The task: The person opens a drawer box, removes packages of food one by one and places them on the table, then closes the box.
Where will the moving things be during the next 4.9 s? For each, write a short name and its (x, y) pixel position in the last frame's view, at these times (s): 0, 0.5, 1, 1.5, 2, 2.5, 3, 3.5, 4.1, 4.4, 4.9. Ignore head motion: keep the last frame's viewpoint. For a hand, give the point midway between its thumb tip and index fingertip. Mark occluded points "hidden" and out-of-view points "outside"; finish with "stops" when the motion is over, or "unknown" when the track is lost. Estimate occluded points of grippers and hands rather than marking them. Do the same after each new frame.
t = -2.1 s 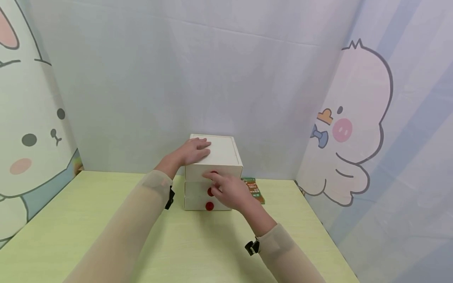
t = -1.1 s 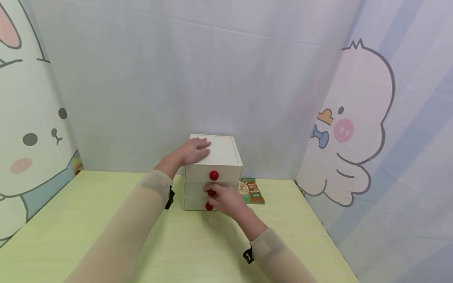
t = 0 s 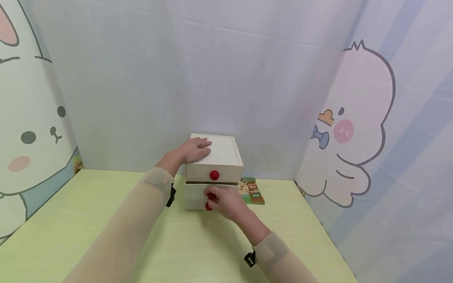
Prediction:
white middle drawer with red knob: (202, 191) (206, 193) (211, 195) (211, 197) (211, 199) (211, 201) (211, 203) (212, 205) (212, 207) (212, 209) (213, 211)
right hand: (205, 201) (205, 208) (206, 211) (207, 214) (207, 217) (207, 221) (207, 225) (208, 229) (208, 235) (207, 237) (207, 243)

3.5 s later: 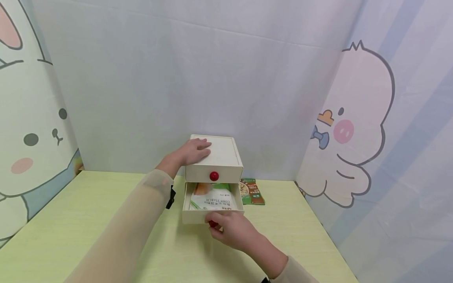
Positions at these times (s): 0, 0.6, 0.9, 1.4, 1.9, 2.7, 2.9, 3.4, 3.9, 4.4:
white middle drawer with red knob: (212, 205) (212, 208) (212, 209) (213, 212) (212, 214) (212, 217) stops
right hand: (208, 230) (208, 235) (208, 238) (207, 243) (207, 248) (207, 254) (207, 256) (206, 257) (214, 218) (210, 220)

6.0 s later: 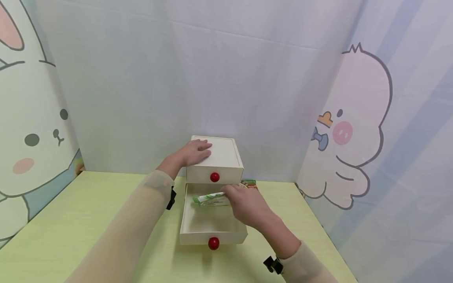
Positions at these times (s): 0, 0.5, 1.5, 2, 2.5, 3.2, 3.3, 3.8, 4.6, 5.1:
green and white corn starch packet: (213, 199) (224, 197) (270, 190) (280, 193) (284, 199) (278, 194) (278, 194) (274, 192) (272, 193) (277, 190)
right hand: (224, 197) (237, 192) (284, 183) (292, 187) (293, 194) (290, 201) (290, 202) (285, 203) (282, 200) (269, 193)

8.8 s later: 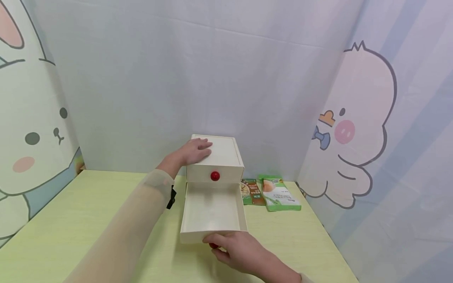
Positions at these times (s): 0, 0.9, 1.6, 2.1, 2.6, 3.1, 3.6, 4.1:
white middle drawer with red knob: (214, 215) (214, 212) (213, 209) (213, 206) (212, 203) (212, 200) (212, 198) (212, 196)
right hand: (207, 251) (207, 244) (207, 236) (206, 231) (206, 225) (206, 219) (207, 215) (206, 211)

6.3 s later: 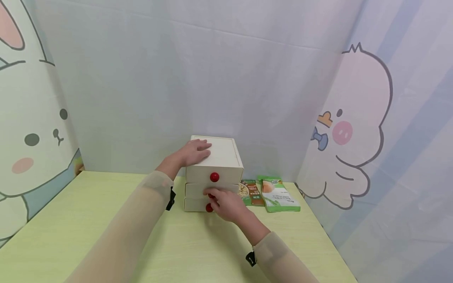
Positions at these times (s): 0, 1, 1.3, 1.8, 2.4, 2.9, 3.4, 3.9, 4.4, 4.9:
right hand: (206, 200) (206, 201) (206, 202) (209, 213) (205, 215) stops

